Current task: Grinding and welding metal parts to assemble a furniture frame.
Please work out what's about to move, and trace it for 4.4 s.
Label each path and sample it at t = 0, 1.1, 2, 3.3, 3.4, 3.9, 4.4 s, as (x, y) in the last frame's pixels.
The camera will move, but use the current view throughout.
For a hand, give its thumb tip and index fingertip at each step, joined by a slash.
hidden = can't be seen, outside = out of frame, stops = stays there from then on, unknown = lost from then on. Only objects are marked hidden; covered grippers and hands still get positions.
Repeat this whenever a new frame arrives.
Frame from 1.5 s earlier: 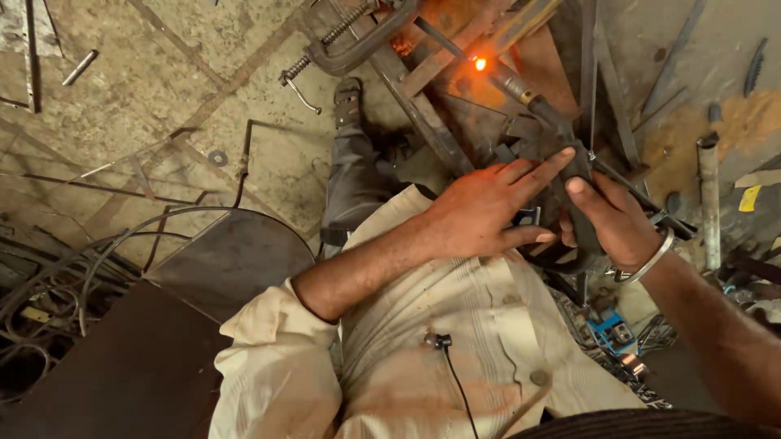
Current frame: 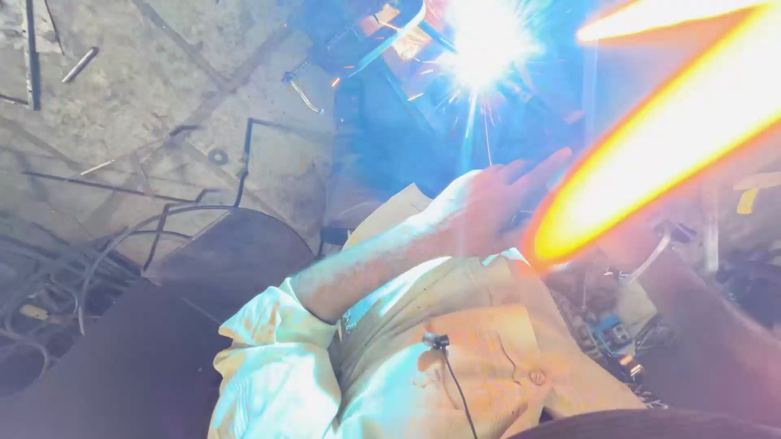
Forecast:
black MIG welding torch: (564, 135) (565, 135) (564, 136) (566, 137) (564, 137) (585, 139) (564, 144)
right hand: (572, 187)/(558, 190) (574, 183)/(553, 175) (571, 184)/(553, 188) (572, 186)/(555, 191) (571, 186)/(555, 192) (593, 176)/(566, 191) (569, 188)/(549, 188)

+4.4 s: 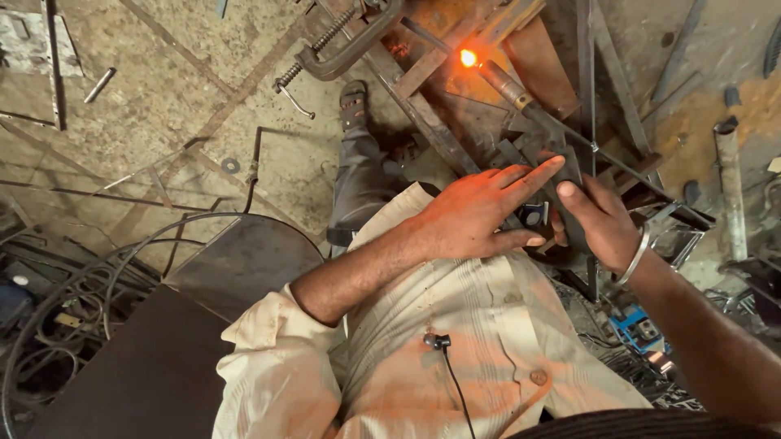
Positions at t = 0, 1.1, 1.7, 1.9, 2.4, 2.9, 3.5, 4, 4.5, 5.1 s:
black MIG welding torch: (556, 141) (555, 139) (567, 138) (567, 138) (554, 153) stops
left hand: (534, 246)/(559, 155) (539, 243)/(555, 154) (529, 245)/(555, 159) (521, 244)/(554, 159) (511, 252)/(549, 166) (507, 250)/(544, 165) stops
right hand: (565, 186)/(547, 186) (562, 183)/(544, 188) (567, 183)/(546, 168) (566, 183)/(540, 182) (546, 195)/(528, 200) (546, 192)/(527, 187) (544, 195)/(525, 189) (543, 194)/(524, 182) (546, 194)/(526, 191) (545, 191)/(527, 167)

